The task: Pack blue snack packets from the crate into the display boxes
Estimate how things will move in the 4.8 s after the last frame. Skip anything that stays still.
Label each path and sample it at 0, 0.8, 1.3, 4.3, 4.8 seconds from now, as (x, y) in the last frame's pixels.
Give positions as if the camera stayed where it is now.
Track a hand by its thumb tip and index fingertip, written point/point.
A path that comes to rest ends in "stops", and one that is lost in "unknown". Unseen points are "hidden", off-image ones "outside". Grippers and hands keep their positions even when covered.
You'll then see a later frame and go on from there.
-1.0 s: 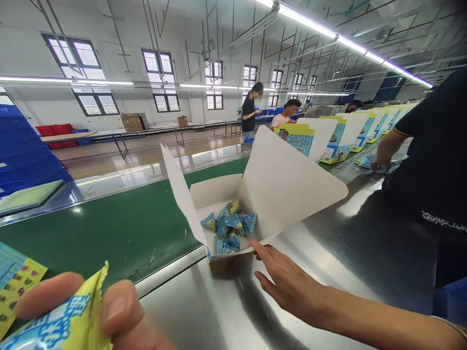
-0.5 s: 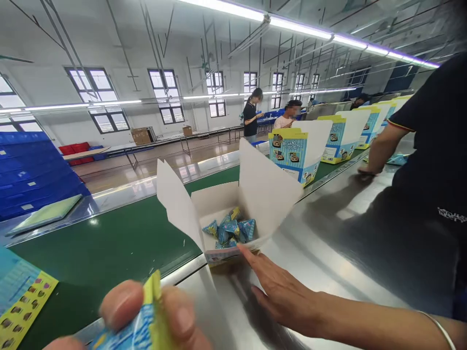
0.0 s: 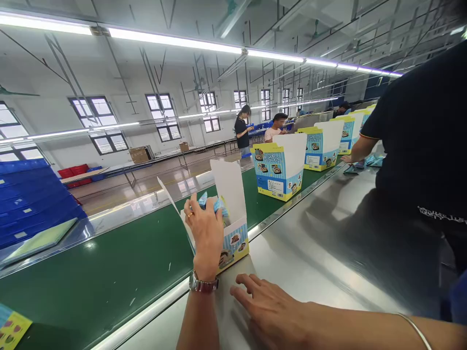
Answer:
open blue and yellow display box: (223, 231) (160, 239) (180, 242) hidden hidden
left hand: (214, 205)/(213, 202) (170, 246)/(164, 240) (231, 263)/(227, 233) unknown
right hand: (259, 332)/(235, 301) (274, 298)/(250, 293) (458, 254)/(445, 252) unknown

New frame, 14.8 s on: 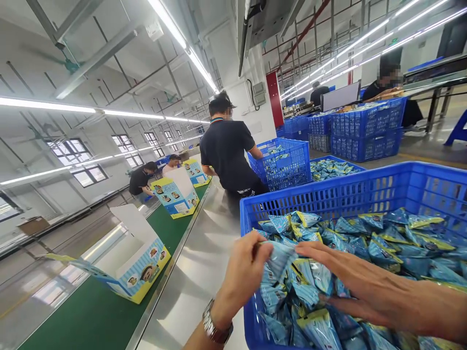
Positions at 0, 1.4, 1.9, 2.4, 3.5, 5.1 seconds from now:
bunch of blue snack packets: (277, 258) (283, 320) (288, 322) (312, 316) (294, 313) (290, 306)
left hand: (273, 247)/(269, 258) (256, 302)/(252, 324) (267, 295)/(264, 321) outside/(325, 344) (275, 289)/(277, 309) (274, 281)/(277, 303)

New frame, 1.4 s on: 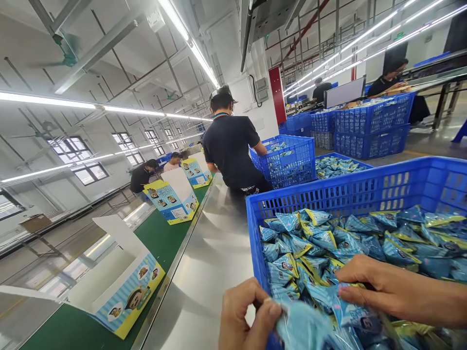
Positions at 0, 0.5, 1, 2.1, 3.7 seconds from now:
bunch of blue snack packets: (303, 327) (308, 329) (331, 322) (310, 317) (306, 310)
left hand: (273, 307)/(267, 330) (285, 299)/(279, 326) outside (288, 290)/(291, 312) (287, 283)/(291, 307)

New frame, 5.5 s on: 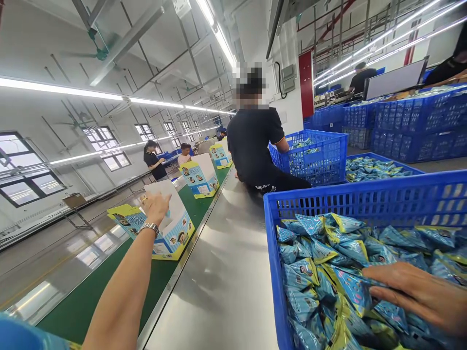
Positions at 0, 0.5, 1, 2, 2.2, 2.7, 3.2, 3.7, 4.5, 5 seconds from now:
bunch of blue snack packets: hidden (349, 293) (272, 267) (353, 345) outside (356, 342) outside (342, 332) outside (336, 332)
left hand: (176, 188)/(170, 184) (350, 298)/(344, 275) (253, 262)/(254, 281) (336, 308)/(328, 324) (342, 315)/(333, 333) (347, 317)/(344, 331) (343, 315)/(343, 338) (335, 300)/(329, 320) (348, 322)/outside (320, 295)/(321, 321)

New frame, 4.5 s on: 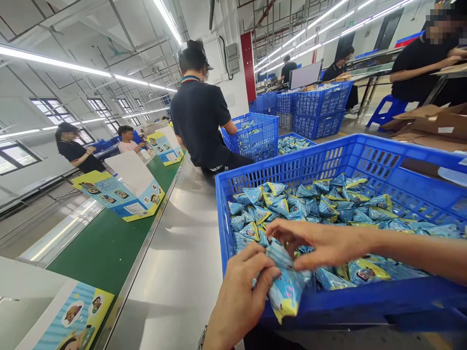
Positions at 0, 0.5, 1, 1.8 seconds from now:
bunch of blue snack packets: (285, 287) (268, 272) (269, 269) (271, 269)
left hand: (274, 262)/(275, 280) (257, 249)/(259, 268) (259, 249)/(258, 267) (262, 250)/(260, 267)
right hand: (291, 262)/(267, 236) (304, 235)/(291, 235) (293, 217)/(296, 223) (297, 212)/(289, 212)

